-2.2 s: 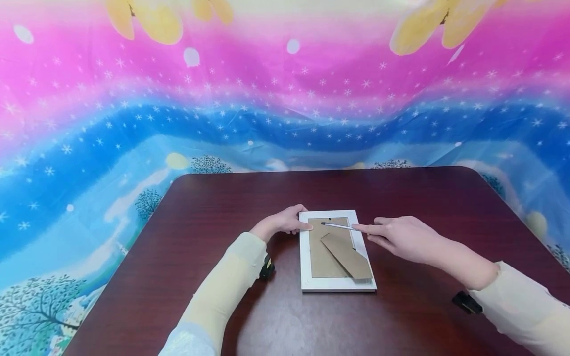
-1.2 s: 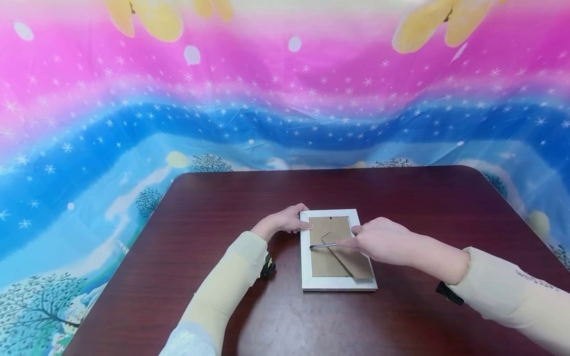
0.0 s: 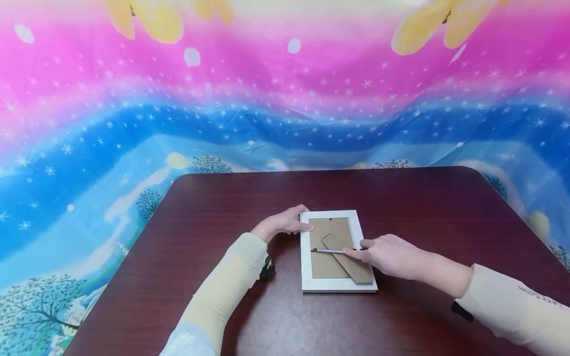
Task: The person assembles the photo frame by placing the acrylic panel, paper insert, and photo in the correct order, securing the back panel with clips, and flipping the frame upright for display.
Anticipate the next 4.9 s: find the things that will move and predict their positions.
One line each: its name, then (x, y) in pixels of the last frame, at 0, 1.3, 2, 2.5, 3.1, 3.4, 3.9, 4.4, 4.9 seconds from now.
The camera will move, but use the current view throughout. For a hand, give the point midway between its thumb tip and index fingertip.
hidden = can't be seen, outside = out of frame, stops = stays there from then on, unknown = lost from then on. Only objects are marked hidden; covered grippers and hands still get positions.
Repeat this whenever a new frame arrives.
black and yellow screwdriver: (356, 254) (377, 245) (401, 262) (401, 273) (399, 273) (399, 274) (395, 274) (397, 274) (395, 266)
right hand: (361, 255) (374, 248) (400, 267) (399, 279) (400, 279) (401, 280) (398, 279) (397, 280) (392, 271)

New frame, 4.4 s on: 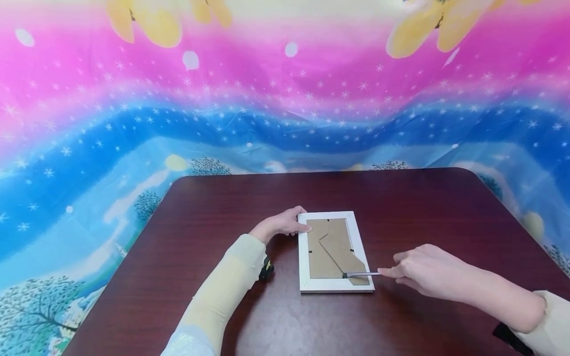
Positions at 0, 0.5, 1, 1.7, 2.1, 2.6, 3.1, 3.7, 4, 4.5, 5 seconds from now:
black and yellow screwdriver: (393, 273) (391, 265) (392, 244) (400, 223) (407, 219) (418, 224) (420, 228) stops
right hand: (394, 279) (388, 270) (389, 247) (396, 223) (402, 217) (411, 219) (413, 223) (412, 225) (412, 225) (412, 225) (412, 218)

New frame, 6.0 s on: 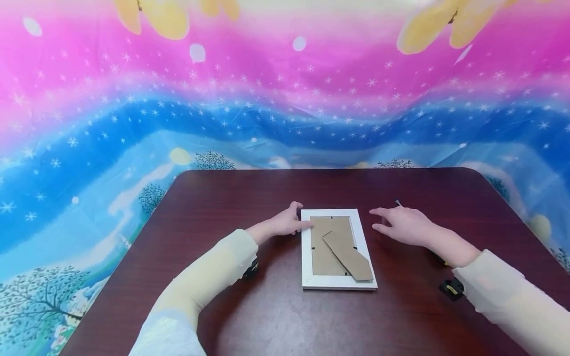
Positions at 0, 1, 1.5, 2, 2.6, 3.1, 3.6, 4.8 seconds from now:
white photo frame: (335, 246) (335, 247) (335, 246) (336, 245) (338, 243) (340, 241) (340, 238) (333, 234)
left hand: (310, 216) (306, 240) (309, 241) (310, 237) (317, 251) (319, 250) (322, 244) (330, 231)
right hand: (376, 221) (361, 234) (357, 238) (359, 238) (363, 236) (363, 235) (361, 226) (344, 185)

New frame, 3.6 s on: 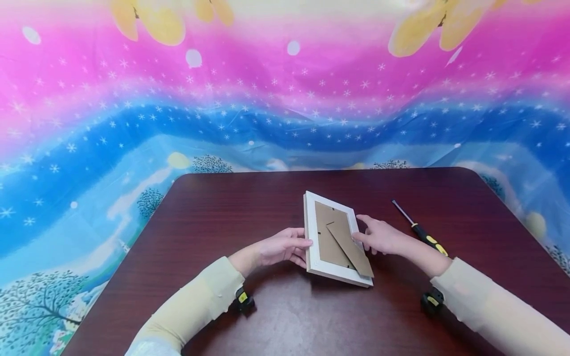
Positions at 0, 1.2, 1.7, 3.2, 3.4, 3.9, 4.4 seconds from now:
left hand: (319, 244) (325, 231) (334, 233) (313, 230) stops
right hand: (358, 226) (339, 185) (326, 180) (351, 184) (355, 183) (360, 183) (361, 185)

